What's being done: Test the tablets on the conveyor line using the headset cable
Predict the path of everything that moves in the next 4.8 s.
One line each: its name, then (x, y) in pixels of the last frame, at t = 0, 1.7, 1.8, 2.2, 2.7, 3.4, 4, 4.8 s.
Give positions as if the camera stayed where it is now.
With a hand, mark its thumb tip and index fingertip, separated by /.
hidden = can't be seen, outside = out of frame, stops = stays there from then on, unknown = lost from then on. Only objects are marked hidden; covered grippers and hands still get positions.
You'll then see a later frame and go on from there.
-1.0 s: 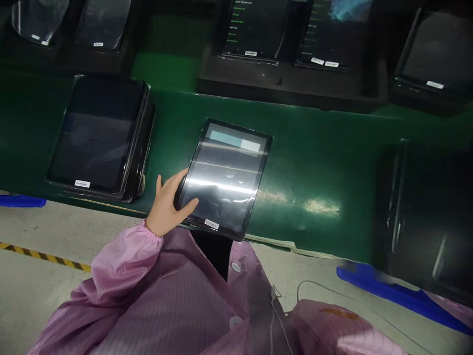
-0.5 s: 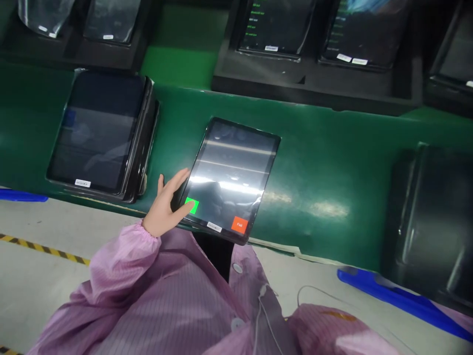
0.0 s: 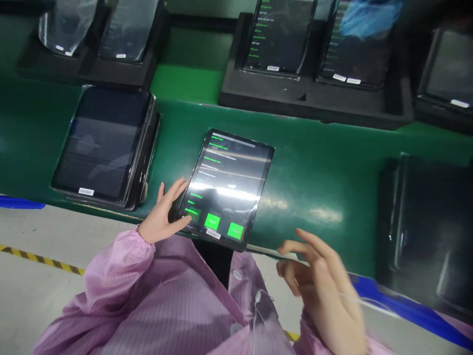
black tablet with white label: (228, 187) (222, 72) (235, 66) stops
black tablet with white label: (101, 143) (101, 143) (101, 143) (101, 157) (215, 206) (220, 204) (222, 203) (217, 206)
white headset cable: (260, 311) (248, 170) (247, 173) (188, 173) (297, 234) (267, 239) (277, 227) (376, 230)
left hand: (190, 215)/(185, 177) (10, 200)/(12, 187) (17, 175)/(38, 167) (41, 157)/(75, 154) (163, 206)/(180, 191) (193, 190)/(192, 178) (188, 204)/(192, 184) (181, 204)/(186, 187)
right hand: (314, 261)/(293, 239) (231, 51)/(232, 74) (234, 66)/(236, 77) (124, 162)/(147, 149) (261, 216)/(254, 196) (271, 172)/(258, 162) (360, 200)/(328, 182) (328, 202)/(317, 192)

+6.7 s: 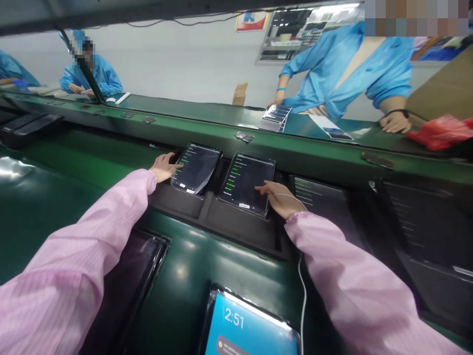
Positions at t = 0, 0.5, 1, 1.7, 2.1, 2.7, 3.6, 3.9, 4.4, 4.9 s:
white headset cable: (304, 291) (301, 297) (290, 292) (275, 304) (269, 302) (261, 306) (256, 305) (247, 289) outside outside
left hand: (174, 167)/(181, 166) (180, 167)/(187, 163) (174, 182)/(184, 179) (186, 191)/(187, 181) (191, 187)/(192, 177) (192, 190)/(195, 181) (194, 191)/(198, 181) (192, 191)/(196, 182) (234, 239)/(236, 215) outside
right hand: (270, 195)/(261, 195) (270, 198)/(260, 196) (268, 211)/(259, 210) (266, 224)/(255, 220) (263, 209)/(254, 206) (265, 211)/(256, 208) (269, 213)/(261, 210) (266, 213)/(258, 211) outside/(472, 280) unknown

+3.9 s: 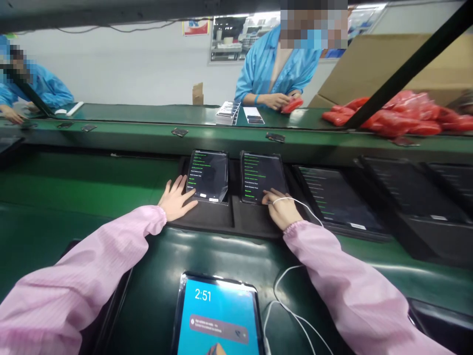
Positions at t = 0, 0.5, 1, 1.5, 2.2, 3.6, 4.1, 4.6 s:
black tablet with white label: (219, 320) (219, 320) (219, 320) (219, 320) (219, 320) outside outside outside
white headset cable: (277, 286) outside outside hidden hidden outside outside outside
left hand: (195, 202)/(195, 190) (269, 245)/(258, 217) outside outside outside outside outside outside
right hand: (270, 205)/(262, 204) outside/(454, 222) unknown

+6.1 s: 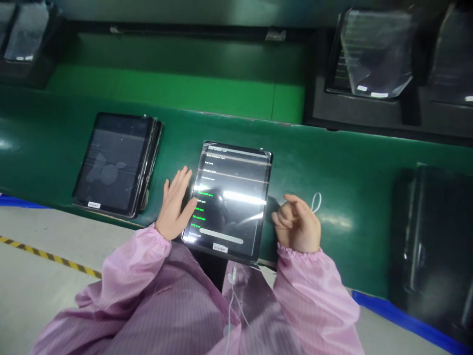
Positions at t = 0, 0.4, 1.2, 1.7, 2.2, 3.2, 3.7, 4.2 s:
white headset cable: (316, 202) (318, 204) (275, 242) (273, 243) (262, 244) (282, 212) (285, 222) (289, 233)
left hand: (195, 197)/(192, 169) (196, 215)/(194, 185) (210, 253)/(193, 198) (210, 246)/(191, 199) (215, 248)/(190, 205) (211, 225)/(194, 194) (209, 233)/(196, 198) (203, 230)/(193, 198)
right hand: (297, 203)/(287, 196) (300, 204)/(288, 195) (290, 122)/(288, 128) (270, 130)/(264, 137) (275, 133)/(265, 145) (248, 310)/(229, 297) unknown

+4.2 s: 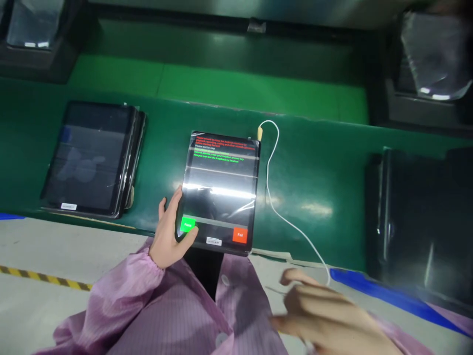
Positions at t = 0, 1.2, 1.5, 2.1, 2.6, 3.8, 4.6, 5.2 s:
black tablet with white label: (220, 191) (219, 192) (219, 193) (218, 192) (215, 193) (225, 203) (230, 207) (224, 203)
white headset cable: (281, 217) (258, 190) (258, 190) (257, 191) (265, 224) (270, 212) (272, 208) (288, 226)
left hand: (194, 224)/(182, 191) (184, 221)/(179, 192) (185, 222)/(179, 193) (184, 223)/(176, 192) (185, 185)/(185, 157) (260, 158)/(249, 139) (264, 159)/(250, 140) (252, 162)/(239, 135)
right hand: outside/(268, 334) (247, 128)/(254, 137) (247, 129)/(256, 140) (247, 130)/(255, 140) (250, 131)/(253, 141) (250, 126)/(259, 137) (251, 124)/(257, 135) unknown

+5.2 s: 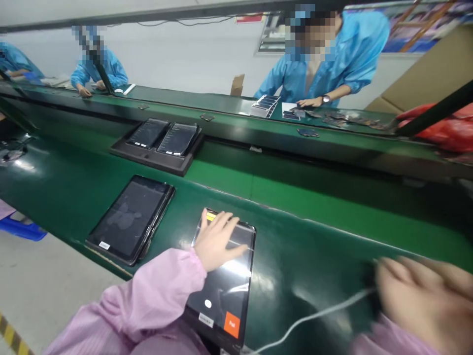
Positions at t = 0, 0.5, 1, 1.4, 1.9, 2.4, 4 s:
black tablet with white label: (224, 276) (219, 268) (219, 268) (219, 268) (221, 267) (224, 289) (297, 170)
white headset cable: (277, 320) (290, 349) outside (270, 319) (299, 315) (305, 317) (300, 176)
left hand: (246, 246)/(239, 222) (195, 257)/(205, 241) (178, 292)/(192, 270) (195, 257)/(204, 237) (190, 251)/(198, 240) (198, 247)/(201, 243) (156, 151)/(152, 150)

